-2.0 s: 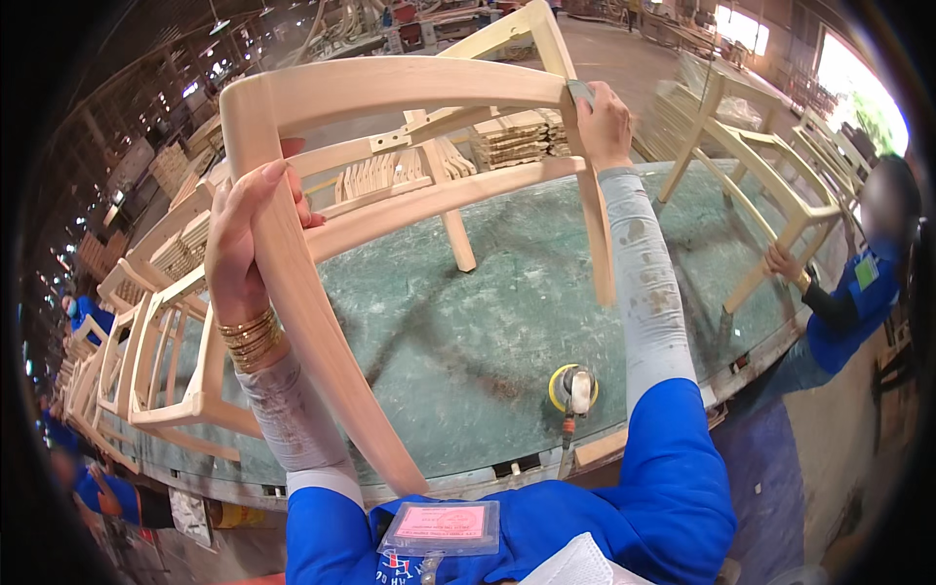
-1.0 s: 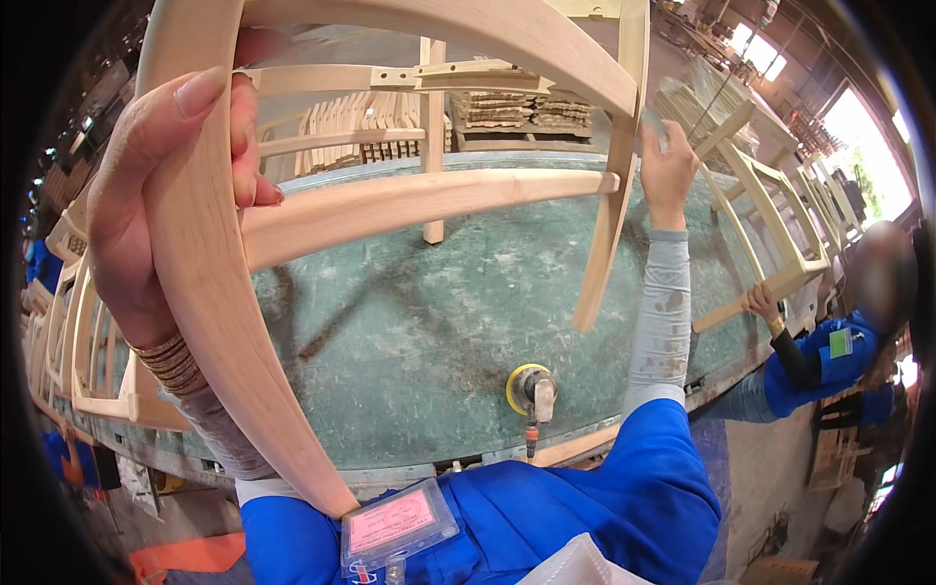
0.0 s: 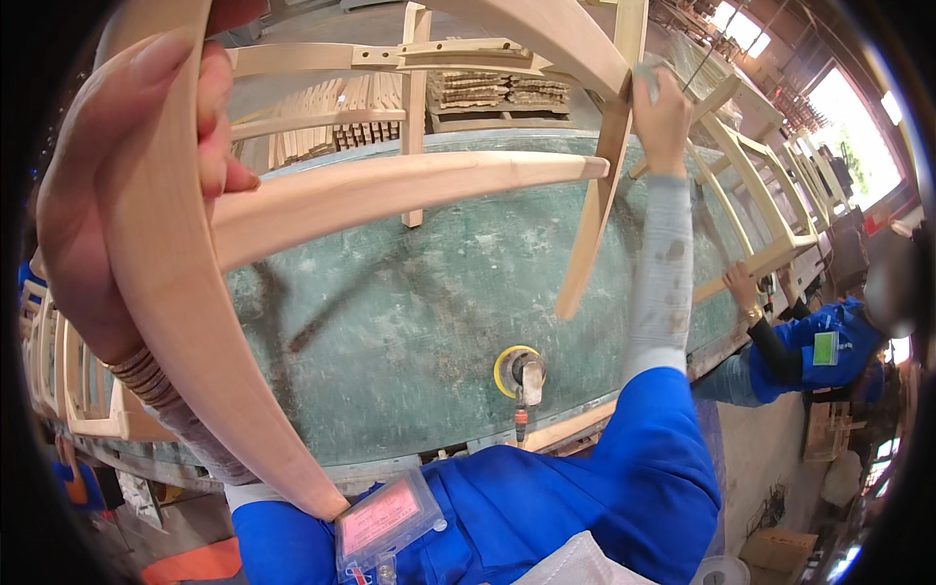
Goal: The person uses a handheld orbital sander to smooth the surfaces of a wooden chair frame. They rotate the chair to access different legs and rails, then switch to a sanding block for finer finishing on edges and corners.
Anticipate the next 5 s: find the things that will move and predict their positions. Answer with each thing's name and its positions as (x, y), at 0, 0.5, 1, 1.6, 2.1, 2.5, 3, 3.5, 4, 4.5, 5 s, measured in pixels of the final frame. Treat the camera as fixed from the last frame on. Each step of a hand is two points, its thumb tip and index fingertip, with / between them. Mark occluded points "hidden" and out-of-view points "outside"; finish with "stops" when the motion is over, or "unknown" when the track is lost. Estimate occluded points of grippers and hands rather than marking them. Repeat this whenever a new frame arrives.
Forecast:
light wooden chair frame: (373, 139) (359, 153) (337, 165) (338, 167) (336, 157) (305, 173) (325, 169) (391, 183) (331, 150) (293, 199) (319, 230)
small grey sandpaper piece: (648, 76) (622, 138) (630, 65) (631, 59) (676, 118) (626, 75) (607, 155) (482, 426) (557, 396) (624, 362) (679, 330)
left hand: (193, 66)/(222, 36) (140, 75)/(217, 52) (111, 124)/(183, 76) (110, 107)/(179, 77) (110, 114)/(173, 79) (100, 137)/(165, 93) (109, 163)/(141, 98) (257, 12)/(295, 15) (167, 284)/(138, 268) (220, 352)/(228, 341) (165, 321)/(173, 309)
right hand: (637, 85)/(645, 82) (614, 134)/(622, 138) (632, 63)/(644, 64) (622, 58)/(635, 62) (659, 97)/(665, 98) (617, 75)/(629, 80) (610, 136)/(620, 139) (454, 433)/(467, 370) (581, 419)/(618, 370) (631, 376)/(653, 323) (648, 302)/(665, 272)

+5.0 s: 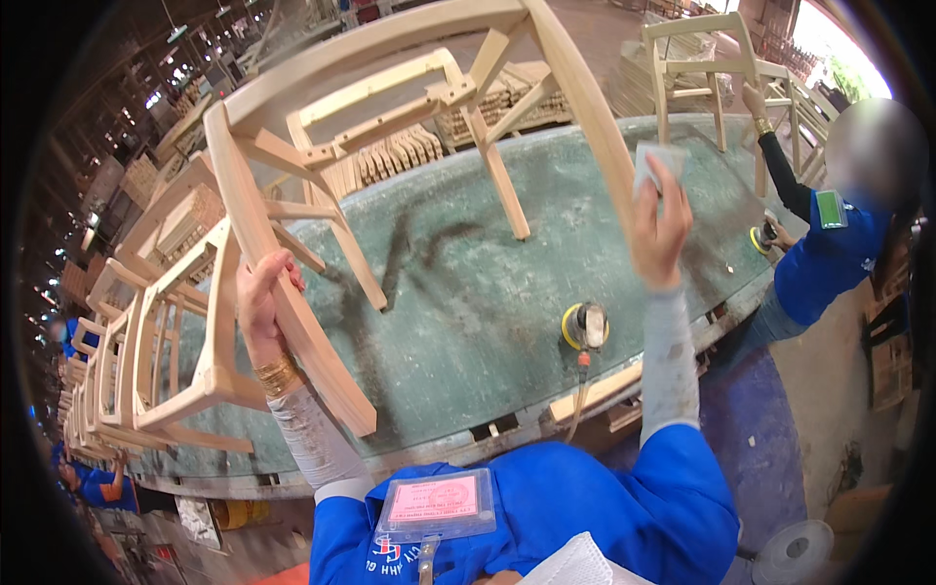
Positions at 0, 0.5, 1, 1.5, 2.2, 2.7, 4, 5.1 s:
light wooden chair frame: (417, 154) (389, 139) (411, 143) (444, 172) (446, 181) (453, 174) (452, 174) (409, 175)
orbital sander with yellow pad: (585, 326) (585, 326) (587, 327) (707, 206) (699, 126) (699, 136) (694, 123) (464, 308)
small grey sandpaper piece: (658, 170) (472, 371) stops
left hand: (278, 252)/(281, 253) (280, 251)/(284, 254) (302, 275)/(301, 269) (340, 349)/(330, 330) (352, 386)/(338, 366) (351, 385)/(338, 362) (356, 381)/(345, 360) (290, 317)/(336, 307)
right hand: (647, 184)/(651, 159) (516, 339)/(526, 309) (584, 328)/(598, 296) (715, 227)/(750, 173) (704, 139)/(724, 90) (706, 147)/(727, 96) (701, 153)/(723, 95) (517, 316)/(486, 246)

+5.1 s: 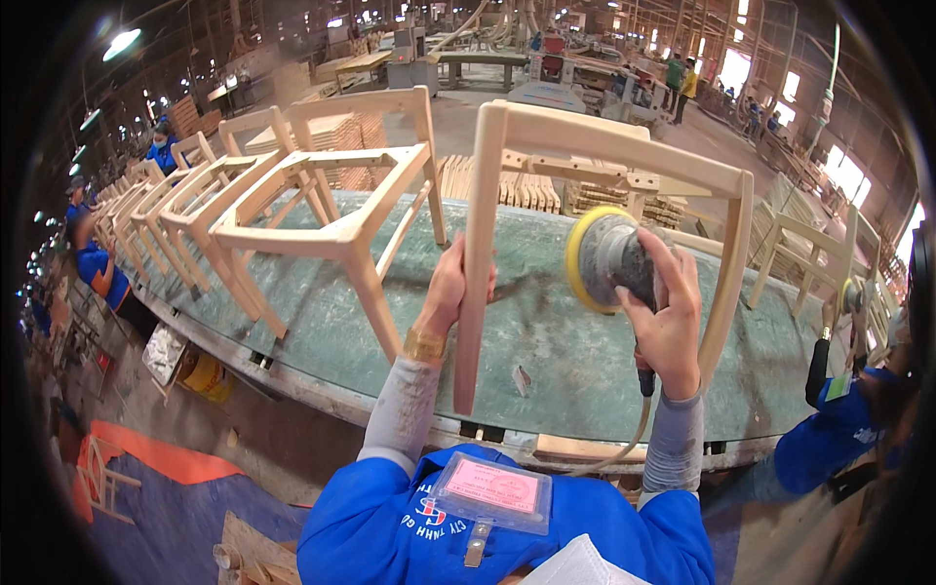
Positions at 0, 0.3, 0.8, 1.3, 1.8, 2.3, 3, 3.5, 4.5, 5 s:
light wooden chair frame: (592, 197) (593, 190) (598, 178) (606, 186) (603, 190) (602, 184) (587, 180) (577, 173) (583, 189) (588, 191)
orbital sander with yellow pad: (617, 260) (606, 294) (563, 358) (543, 393) (487, 395) (479, 320) (483, 380) (458, 385) (458, 368) (458, 368)
small grey sandpaper piece: (522, 380) (522, 380) (522, 380) (522, 380) (522, 380) (522, 380) (522, 380) (522, 380) (572, 374) (737, 326)
left hand: (460, 233)/(493, 249) (477, 200)/(509, 203) (488, 175)/(513, 176) (504, 167)/(511, 176) (501, 160)/(513, 165) (505, 167)/(521, 172) (498, 171)/(521, 177) (504, 171)/(527, 178) (467, 175)/(488, 176) (469, 184)/(499, 196)
right hand: (629, 294)/(644, 234) (615, 321)/(636, 273) (568, 380)/(587, 338) (549, 415)/(558, 373) (493, 414)/(501, 377) (479, 358)/(480, 306) (487, 416)/(503, 364) (458, 396)/(460, 359) (569, 377)/(574, 367) (742, 328)/(737, 326)

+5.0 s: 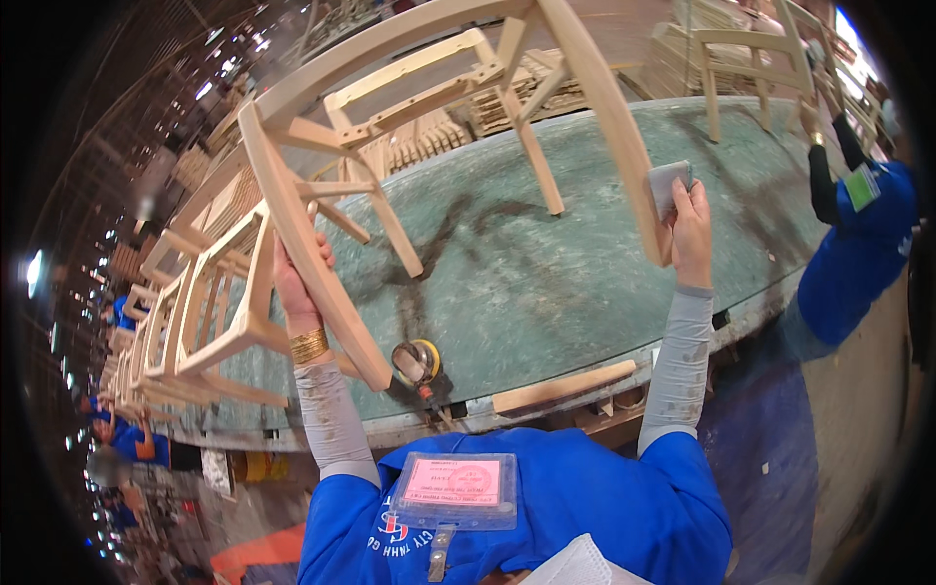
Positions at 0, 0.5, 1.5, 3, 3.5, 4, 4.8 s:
light wooden chair frame: (424, 132) (435, 151) (535, 157) stops
light wooden chair frame: (234, 300) (234, 300) (234, 300) (248, 262) (221, 277) (227, 266) (212, 265)
small grey sandpaper piece: (668, 187) (704, 252) (702, 315) (323, 137) (327, 258) (317, 363) (342, 356)
left hand: (278, 234)/(313, 220) (397, 352)/(384, 346) (439, 366)/(435, 358) (202, 398)/(222, 386) (171, 368)/(198, 357) (162, 364)/(192, 350) (163, 360)/(193, 349)
right hand: (678, 186)/(672, 184) (709, 255)/(723, 246) (692, 314)/(698, 295) (325, 142)/(327, 141) (330, 248)/(331, 244) (316, 356)/(315, 348) (420, 370)/(409, 343)

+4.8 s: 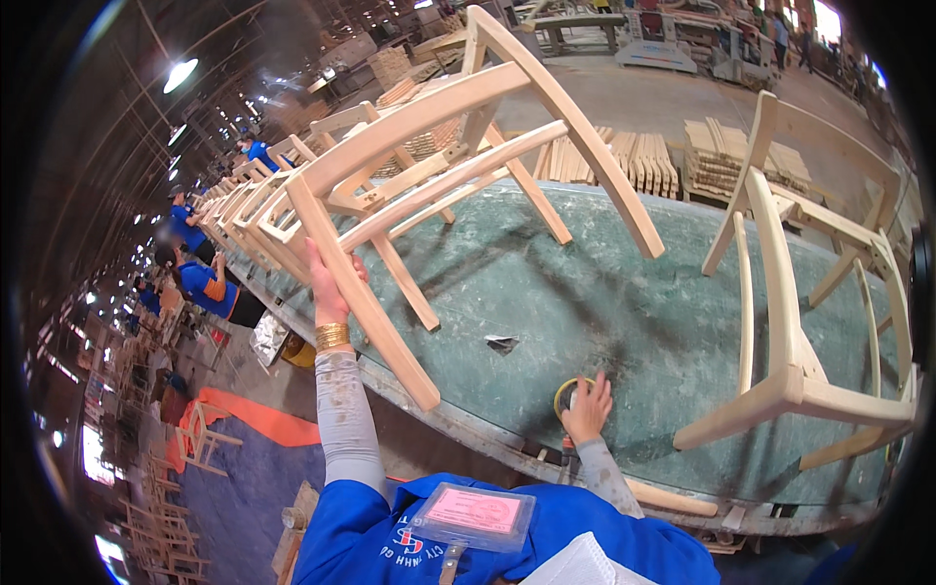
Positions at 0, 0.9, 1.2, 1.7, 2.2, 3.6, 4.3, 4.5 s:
light wooden chair frame: (439, 175) (398, 189) (383, 202) (351, 227) (351, 202) (745, 299) stops
light wooden chair frame: (292, 205) (292, 205) (292, 205) (292, 205) (292, 205) (503, 138) stops
orbital sander with yellow pad: (576, 399) (595, 396) (599, 396) (599, 396) (599, 396) (595, 392) (564, 407) (510, 377)
left hand: (303, 239)/(349, 248) (324, 231)/(359, 231) (325, 230)/(357, 229) (333, 239)/(366, 235) (414, 277)/(413, 278) (385, 199)/(387, 204) (376, 191)/(387, 201) (370, 202)/(388, 214)
right hand: (572, 406)/(580, 375) (602, 400)/(613, 367) (563, 381)/(573, 353) (409, 374)/(423, 334) (439, 393)/(455, 355) (599, 381)/(629, 375) (565, 414)/(591, 386) (520, 399)/(541, 362)

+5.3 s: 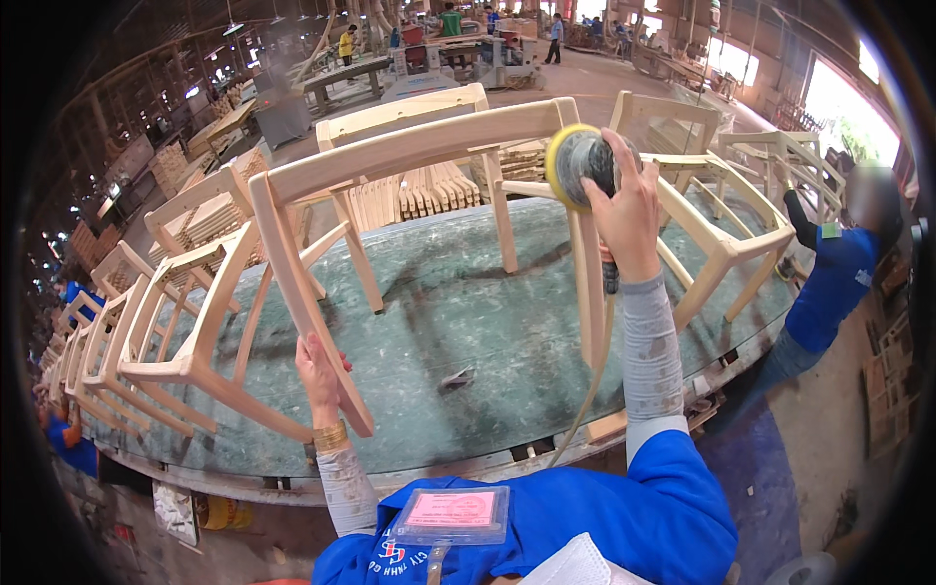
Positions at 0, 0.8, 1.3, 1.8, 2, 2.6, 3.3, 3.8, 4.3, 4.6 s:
light wooden chair frame: (417, 205) (419, 199) (416, 197) (417, 202) (416, 193) (417, 188) (311, 215) (258, 234) stops
orbital sander with yellow pad: (584, 168) (577, 138) (589, 215) (574, 149) (622, 252) (616, 356) (290, 325) (233, 266) (255, 318) (233, 262)
left hand: (308, 331)/(323, 335) (311, 335)/(324, 337) (306, 332)/(321, 335) (302, 321)/(318, 327) (295, 304)/(311, 313) (290, 273)/(318, 272) (332, 272)/(350, 266) (340, 296)/(361, 279) (338, 295)/(359, 278) (344, 304)/(366, 289)
right hand: (590, 180)/(606, 127) (587, 157)/(606, 107) (598, 223)/(622, 173) (587, 164)/(598, 113) (627, 266)/(645, 215) (623, 373)/(647, 335) (364, 332)/(349, 279) (305, 268)/(282, 214) (323, 323)/(307, 267) (309, 261)/(286, 204)

